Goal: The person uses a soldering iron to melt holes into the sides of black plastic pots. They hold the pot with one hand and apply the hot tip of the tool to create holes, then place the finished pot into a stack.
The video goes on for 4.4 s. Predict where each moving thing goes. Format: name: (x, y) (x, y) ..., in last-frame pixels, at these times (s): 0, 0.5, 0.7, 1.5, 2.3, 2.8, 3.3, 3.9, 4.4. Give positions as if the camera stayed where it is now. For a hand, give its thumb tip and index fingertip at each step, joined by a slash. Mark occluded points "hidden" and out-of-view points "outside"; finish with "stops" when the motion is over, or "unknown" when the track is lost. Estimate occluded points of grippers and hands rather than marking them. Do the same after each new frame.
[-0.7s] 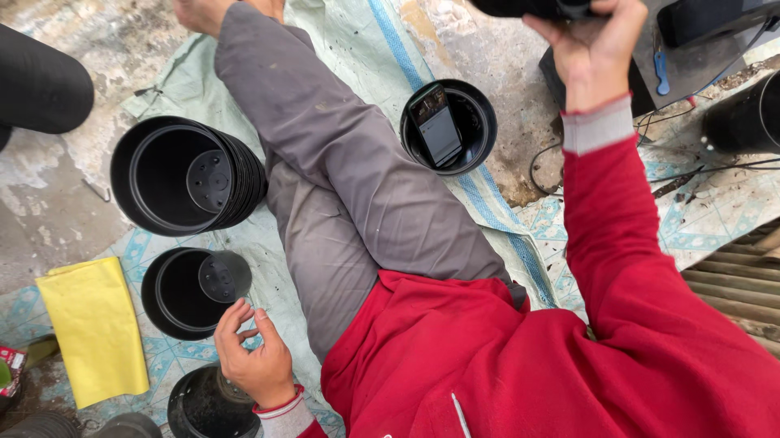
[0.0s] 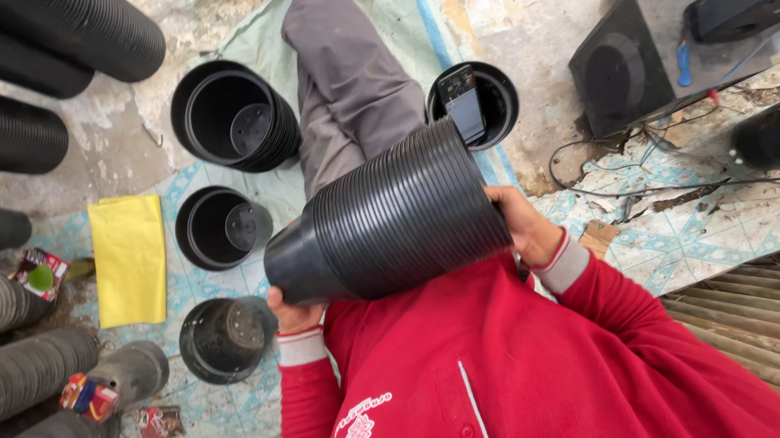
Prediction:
tall stack of black plastic pots: (388, 219) (402, 200) (398, 204) (382, 160) (383, 173) (364, 187) (367, 188) (371, 197) (384, 189)
left hand: (269, 288)/(291, 227) (292, 257)/(285, 196) (302, 253)/(297, 197) (287, 182)/(266, 139) (281, 228)/(279, 193) (272, 232)/(271, 195) (266, 238)/(263, 198) (273, 254)/(261, 205) (270, 252)/(260, 204)

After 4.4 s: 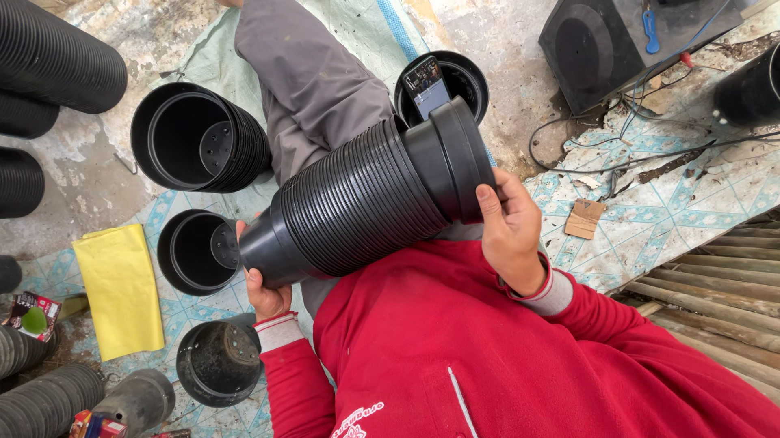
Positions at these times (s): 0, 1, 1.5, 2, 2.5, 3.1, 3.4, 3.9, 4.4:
tall stack of black plastic pots: (360, 195) (359, 201) (348, 208) (303, 216) (258, 209) (153, 260) (150, 258) (150, 297) (171, 267)
left hand: (253, 271)/(241, 222) (394, 232)/(341, 181) (294, 258)/(256, 225) (213, 285)/(220, 287) (214, 272)/(187, 277) (217, 268)/(210, 249) (204, 275)/(200, 254) (224, 299)/(222, 271) (243, 291)/(236, 267)
right hand: (480, 187)/(473, 171) (437, 201)/(451, 216) (415, 248)/(407, 210) (387, 243)/(386, 226) (294, 296)/(287, 281) (224, 305)/(226, 294) (209, 292)/(208, 283) (234, 317)/(231, 307) (229, 297)/(217, 291)

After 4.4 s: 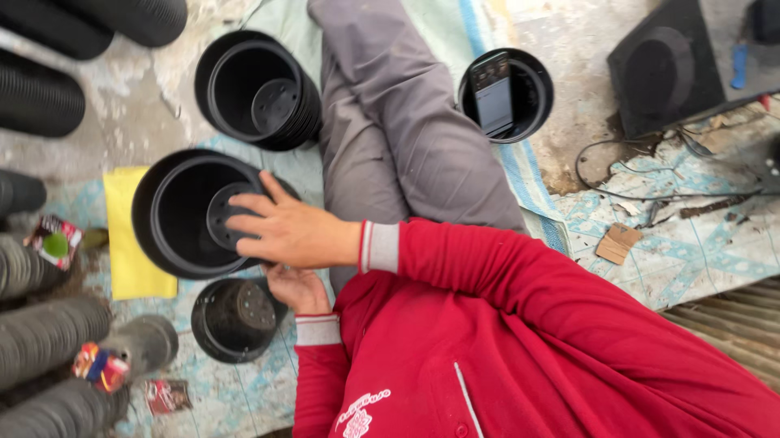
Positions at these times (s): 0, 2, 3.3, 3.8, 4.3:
tall stack of black plastic pots: (207, 214) (226, 219) stops
worn gray-black plastic pot: (236, 319) (236, 319) (176, 214) (171, 207) (115, 223)
black plastic pot: hidden hidden (208, 218) (203, 211) (249, 183)
left hand: (267, 253)/(263, 228) (344, 287)/(329, 268) (233, 250)/(228, 244) (241, 242)/(228, 247) (211, 295)/(172, 272)
right hand: (261, 255)/(252, 247) (637, 127)/(608, 58) unknown

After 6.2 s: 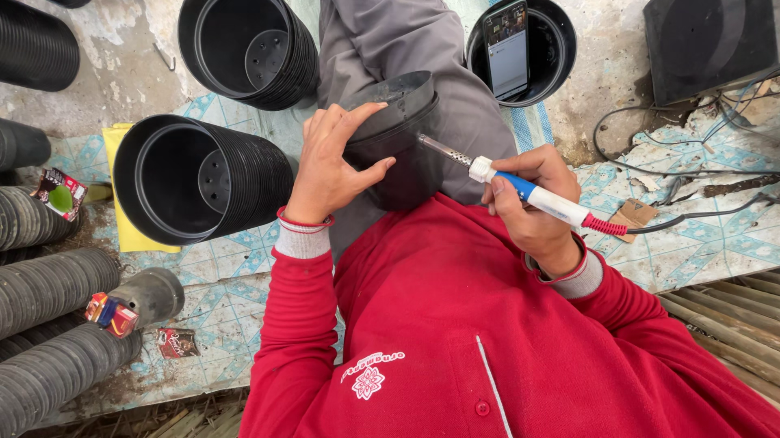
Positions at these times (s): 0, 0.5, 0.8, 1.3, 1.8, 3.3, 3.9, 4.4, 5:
blue and white soldering iron: (517, 186) (515, 185) (510, 188) (502, 184) (555, 197) (508, 202) (499, 195) (492, 200) (487, 198)
worn gray-black plastic pot: (392, 97) (393, 98) (394, 100) (391, 102) (387, 102) (376, 99) (379, 100) stops
left hand: (390, 164)/(380, 107) (392, 164)/(382, 109) (400, 167)/(393, 115) (397, 169)/(390, 117) (379, 176)/(365, 127) (402, 164)/(373, 111) (406, 164)/(380, 114) (406, 171)/(384, 122) (408, 170)/(388, 122)
right hand: (497, 177)/(505, 166) (490, 173)/(501, 165) (484, 177)/(497, 167) (476, 176)/(489, 166) (526, 175)/(537, 168) (494, 191)/(497, 183) (482, 183)/(488, 177) (468, 187)/(481, 183) (461, 186)/(474, 181)

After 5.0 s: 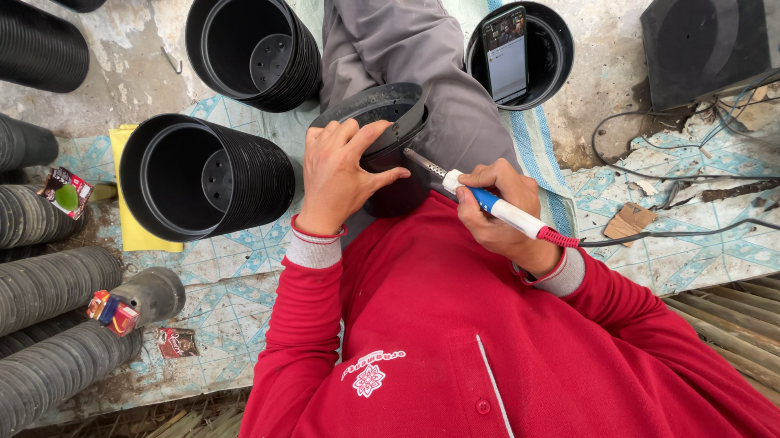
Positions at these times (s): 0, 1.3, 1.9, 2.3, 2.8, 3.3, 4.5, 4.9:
blue and white soldering iron: (484, 198) (486, 157) (499, 205) (493, 203) (487, 208) (477, 210) (628, 171) (692, 120)
worn gray-black plastic pot: (383, 106) (368, 120) (382, 106) (380, 105) (379, 106) (375, 113) (309, 141) outside
black plastic pot: (392, 164) (386, 176) (392, 166) (391, 165) (391, 166) (390, 171) (331, 234) (4, 182)
left hand: (407, 171)/(388, 123) (390, 185)/(363, 136) (402, 168)/(384, 113) (404, 166)/(385, 112) (402, 174)/(388, 115) (402, 180)/(393, 120) (236, 219)/(236, 152) outside
right hand: (458, 187)/(472, 182) (476, 150)/(482, 132) (487, 193)/(488, 187) (480, 189)/(482, 183) (464, 193)/(474, 187) (456, 197)/(468, 192) (641, 161)/(628, 157) (744, 148)/(686, 154)

